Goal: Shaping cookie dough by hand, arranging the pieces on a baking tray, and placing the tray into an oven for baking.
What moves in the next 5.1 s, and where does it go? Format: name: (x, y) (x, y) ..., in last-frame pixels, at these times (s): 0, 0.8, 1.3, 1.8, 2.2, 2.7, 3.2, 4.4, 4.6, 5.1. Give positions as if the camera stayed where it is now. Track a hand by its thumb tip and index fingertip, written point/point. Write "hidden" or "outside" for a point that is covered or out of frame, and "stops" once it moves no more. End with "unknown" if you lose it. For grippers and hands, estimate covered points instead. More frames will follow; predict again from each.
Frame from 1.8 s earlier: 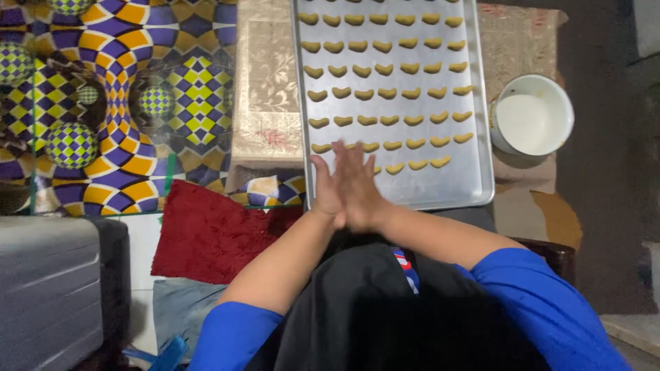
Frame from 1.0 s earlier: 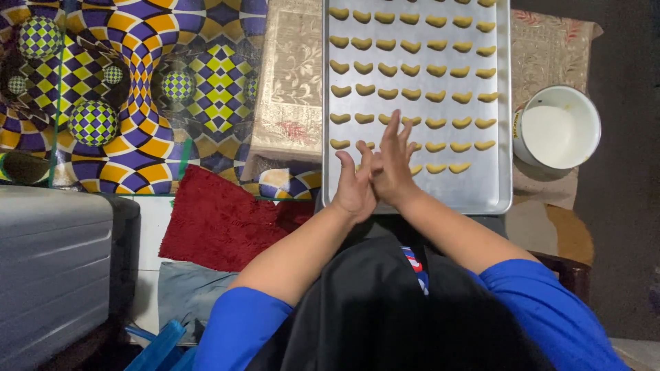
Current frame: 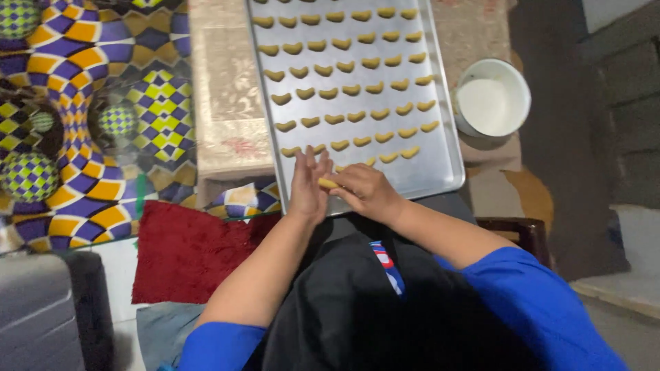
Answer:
yellow cookie dough piece: (329, 183) (434, 144) stops
left hand: (293, 150)/(309, 146) (304, 145)/(311, 145) (288, 145)/(300, 145) (284, 144)/(290, 147) (278, 140)/(282, 147) (277, 142)/(275, 148) (279, 141)/(277, 148) (289, 141)/(285, 150) (289, 140)/(287, 148) (293, 141)/(294, 149)
right hand: (327, 190)/(326, 181) (432, 150)/(434, 144) (434, 148)/(433, 143) (433, 149)/(431, 140) (357, 183)/(360, 172) (324, 178)/(325, 173) (312, 179)/(313, 175) (337, 177)/(339, 171) (338, 179)/(338, 169) (370, 169)/(369, 160)

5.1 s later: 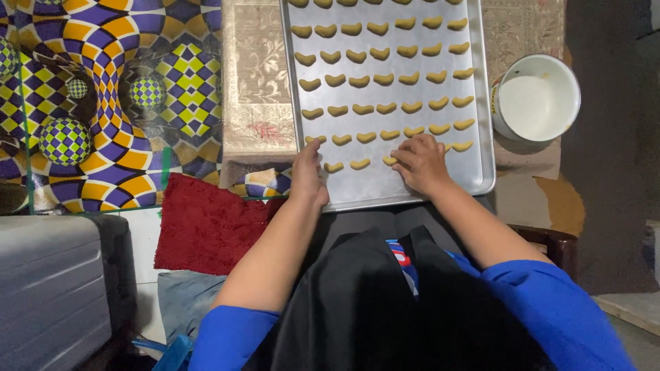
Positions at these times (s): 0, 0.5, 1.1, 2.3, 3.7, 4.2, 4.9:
left hand: (319, 133)/(319, 140) (320, 130)/(317, 140) (326, 136)/(319, 148) (331, 136)/(326, 150) stops
right hand: (394, 165)/(393, 156) (385, 169)/(384, 162) (336, 176)/(336, 169) (355, 177)/(355, 163) (415, 163)/(416, 149) (404, 168)/(407, 162) (389, 170)/(392, 155)

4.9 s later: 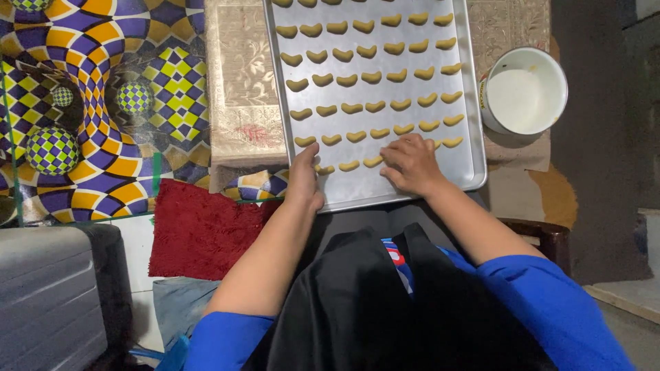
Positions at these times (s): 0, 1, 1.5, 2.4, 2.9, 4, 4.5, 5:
left hand: (318, 136)/(312, 146) (319, 136)/(319, 152) (322, 133)/(321, 151) (324, 133)/(326, 144) (322, 139)/(316, 147) (325, 139)/(316, 145) (295, 129)/(298, 145) (299, 137)/(293, 133)
right hand: (379, 169)/(382, 154) (423, 155)/(425, 147) (412, 161)/(414, 155) (436, 153)/(438, 148) (386, 168)/(389, 157) (333, 173)/(333, 169) (379, 160)/(385, 132) (433, 160)/(439, 145)

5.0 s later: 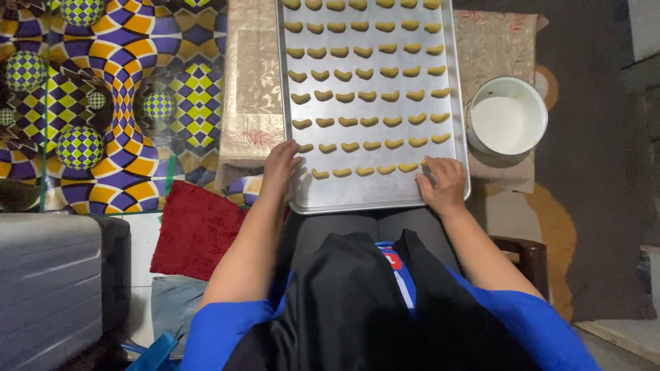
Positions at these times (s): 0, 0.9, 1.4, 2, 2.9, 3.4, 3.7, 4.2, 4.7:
left hand: (296, 142)/(292, 140) (318, 186)/(314, 169) (319, 188)/(318, 172) (319, 187)/(319, 179) (339, 183)/(336, 174) (337, 188)/(333, 165) (326, 196)/(317, 173) (318, 191)/(318, 180) (319, 188)/(320, 180)
right hand: (420, 173)/(424, 159) (412, 175)/(412, 165) (384, 179)/(385, 164) (382, 179)/(384, 173) (363, 181)/(365, 173) (371, 185)/(374, 165) (400, 182)/(403, 165) (403, 181)/(405, 173) (406, 181)/(409, 172)

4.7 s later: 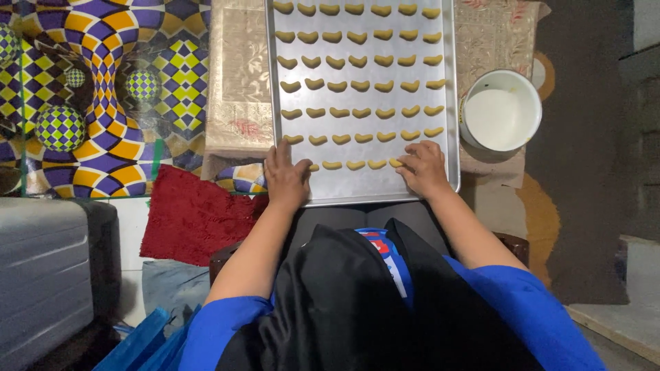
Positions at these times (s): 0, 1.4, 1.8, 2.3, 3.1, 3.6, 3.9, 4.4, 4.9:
right hand: (397, 169)/(401, 160) (419, 151)/(421, 142) (409, 143)/(411, 134) (401, 149)/(404, 134) (388, 148)/(389, 141) (365, 146)/(364, 137) (364, 147)/(365, 141) (431, 143)/(430, 130) (436, 141)/(431, 135)

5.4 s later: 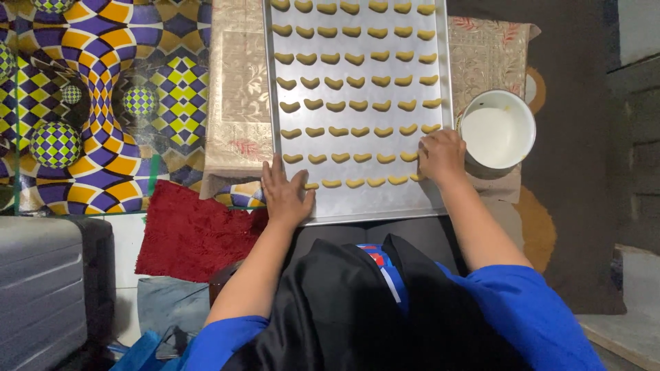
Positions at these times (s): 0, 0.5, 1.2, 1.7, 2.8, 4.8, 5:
left hand: (312, 193)/(306, 174) (313, 193)/(306, 173) (312, 193)/(306, 174) (314, 193)/(307, 174) (313, 191)/(304, 172) (336, 151)/(380, 153) (342, 152)/(395, 153)
right hand: (422, 152)/(422, 144) (408, 136)/(407, 127) (389, 142)/(390, 128) (408, 138)/(409, 123) (437, 129)/(438, 123) (360, 219)/(369, 156) (355, 195)/(372, 144)

